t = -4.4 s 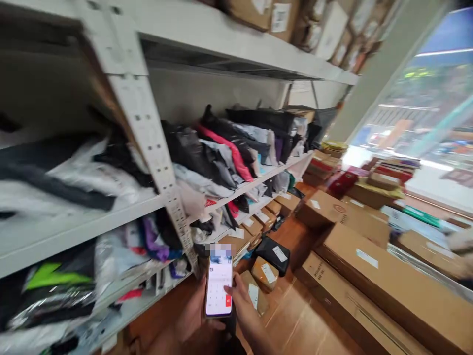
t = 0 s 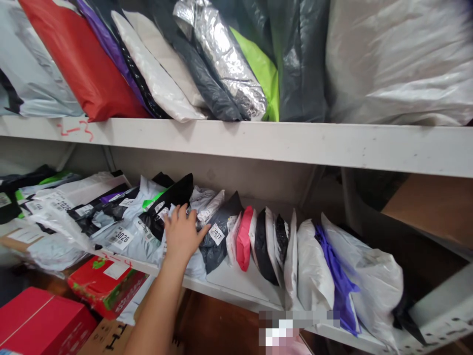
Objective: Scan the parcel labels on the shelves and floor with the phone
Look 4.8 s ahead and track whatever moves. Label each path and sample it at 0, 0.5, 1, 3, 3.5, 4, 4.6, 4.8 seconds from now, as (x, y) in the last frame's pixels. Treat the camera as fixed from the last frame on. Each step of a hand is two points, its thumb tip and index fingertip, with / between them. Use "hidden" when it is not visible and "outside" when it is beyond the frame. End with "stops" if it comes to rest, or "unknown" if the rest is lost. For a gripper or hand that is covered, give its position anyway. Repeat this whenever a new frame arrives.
smartphone: hidden hidden (238, 306) hidden hidden (261, 335) (230, 275) (239, 268)
pale blue-gray mailer bag: (190, 252) (188, 246) (170, 238) (184, 234) stops
dark gray mailer bag with number label: (220, 234) (220, 234) (220, 234) (233, 215) (232, 220) (217, 257) hidden hidden
left hand: (205, 224)/(194, 211) (177, 220)/(185, 221) (198, 218)/(190, 216) (240, 231)/(244, 228) (232, 230)/(229, 224) (221, 219)/(220, 222) (219, 223)/(218, 228) (219, 221)/(218, 229)

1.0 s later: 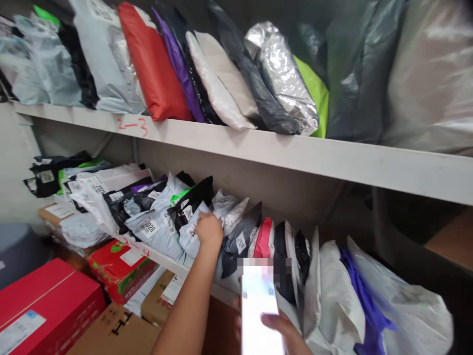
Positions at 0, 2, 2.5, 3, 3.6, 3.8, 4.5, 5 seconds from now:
smartphone: (260, 316) hidden hidden (293, 349) (252, 282) (263, 276) stops
pale blue-gray mailer bag: (194, 235) (211, 234) stops
dark gray mailer bag with number label: (240, 241) (255, 222) (251, 227) (235, 262) hidden hidden hidden hidden
left hand: (218, 219)/(210, 216) (264, 239)/(267, 237) (251, 237)/(247, 231) (241, 225)/(239, 228) (239, 228)/(238, 233) (240, 226)/(237, 234) (237, 226)/(237, 233) (236, 227)/(237, 233)

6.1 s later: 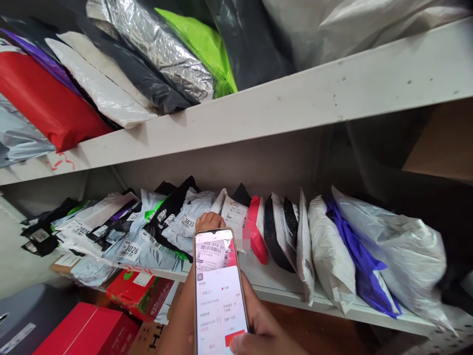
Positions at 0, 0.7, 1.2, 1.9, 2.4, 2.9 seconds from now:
smartphone: (220, 298) (214, 292) (242, 286) (250, 287) (237, 313) (230, 303)
dark gray mailer bag with number label: hidden (225, 212) (214, 240) (214, 241) (214, 239) (220, 219)
left hand: (218, 218)/(218, 225) (239, 224)/(244, 221) (251, 227)/(246, 227) (245, 226)/(246, 227) (252, 226)/(246, 226) (255, 225)/(244, 217)
right hand: (228, 354)/(220, 263) outside/(205, 258) (259, 285)/(223, 277) (246, 254)/(236, 262) (252, 281)/(220, 267) (262, 321)/(223, 273)

